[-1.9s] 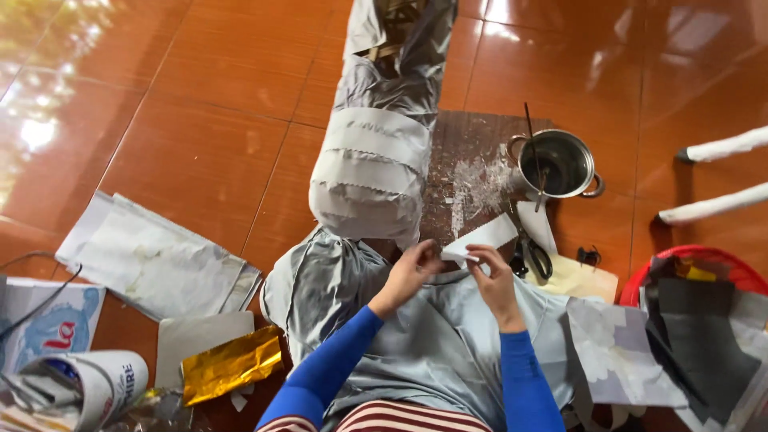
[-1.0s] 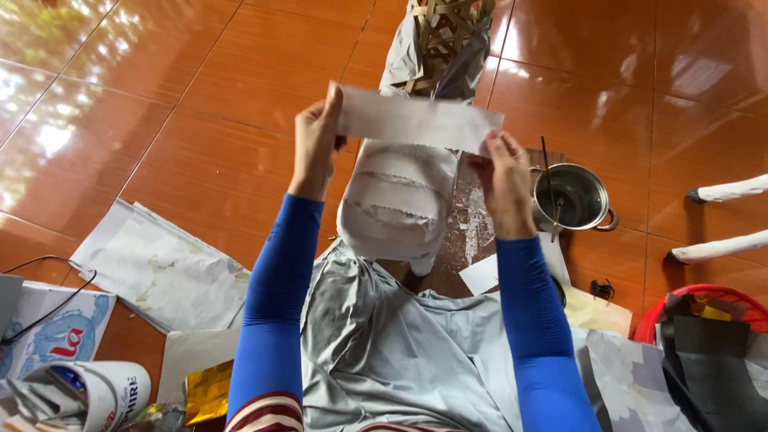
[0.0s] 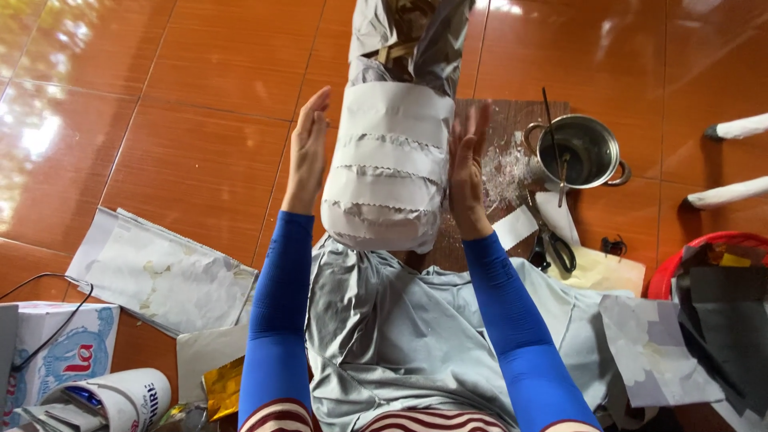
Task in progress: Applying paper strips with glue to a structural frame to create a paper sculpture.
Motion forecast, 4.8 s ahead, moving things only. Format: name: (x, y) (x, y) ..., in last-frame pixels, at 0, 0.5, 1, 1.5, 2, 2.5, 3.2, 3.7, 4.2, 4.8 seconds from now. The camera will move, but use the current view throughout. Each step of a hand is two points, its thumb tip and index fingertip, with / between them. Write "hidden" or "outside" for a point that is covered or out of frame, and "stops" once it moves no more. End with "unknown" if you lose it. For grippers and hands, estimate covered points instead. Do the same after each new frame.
long white paper strip: hidden hidden hidden hidden hidden hidden (480, 253) (532, 270) (482, 286) (477, 296)
left hand: (322, 113)/(327, 92) (325, 135)/(344, 129) (284, 228)/(290, 241) (512, 427)/(525, 412) (518, 377)/(525, 372) (521, 349)/(530, 338) (475, 279)/(480, 260) (472, 290)/(468, 261) (451, 255)/(482, 254) (485, 305)/(501, 285)
right hand: (471, 139)/(489, 102) (447, 154)/(454, 109) (520, 251)/(523, 232) (650, 392)/(661, 389) (644, 405)/(654, 406) unknown

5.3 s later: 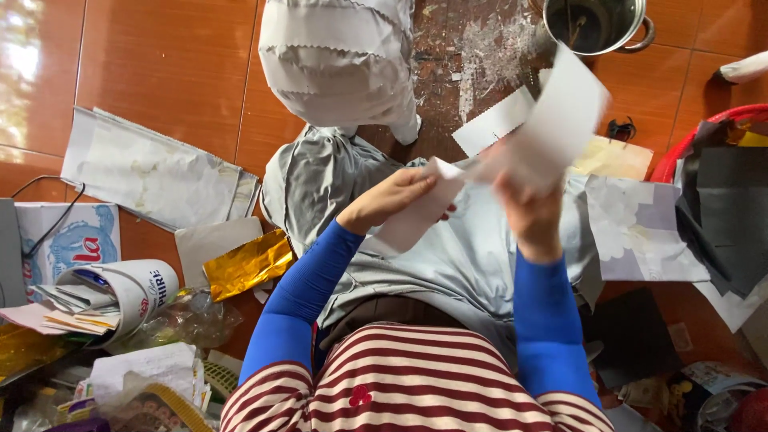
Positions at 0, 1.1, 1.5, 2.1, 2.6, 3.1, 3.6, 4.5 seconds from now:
long white paper strip: (492, 166) (446, 170) (439, 170) (432, 167) (438, 181) (443, 207) (458, 194) (432, 172)
black-handled pinking shears: (529, 82) (529, 82) (559, 100) (517, 122) (499, 193) (477, 204) (511, 138) (499, 185)
left hand: (433, 181)/(455, 179) (418, 112)/(462, 117) (438, 153)/(458, 147) (430, 159)/(437, 151) (437, 178)/(444, 143) (442, 203)/(454, 172) (448, 195)/(460, 159) (437, 177)/(446, 156)
right hand: (506, 173)/(511, 135) (447, 202)/(470, 163) (534, 145)/(549, 116) (522, 186)/(535, 133) (502, 283)/(472, 226) (497, 268)/(459, 240) (475, 201)/(498, 160) (458, 284)/(450, 230)

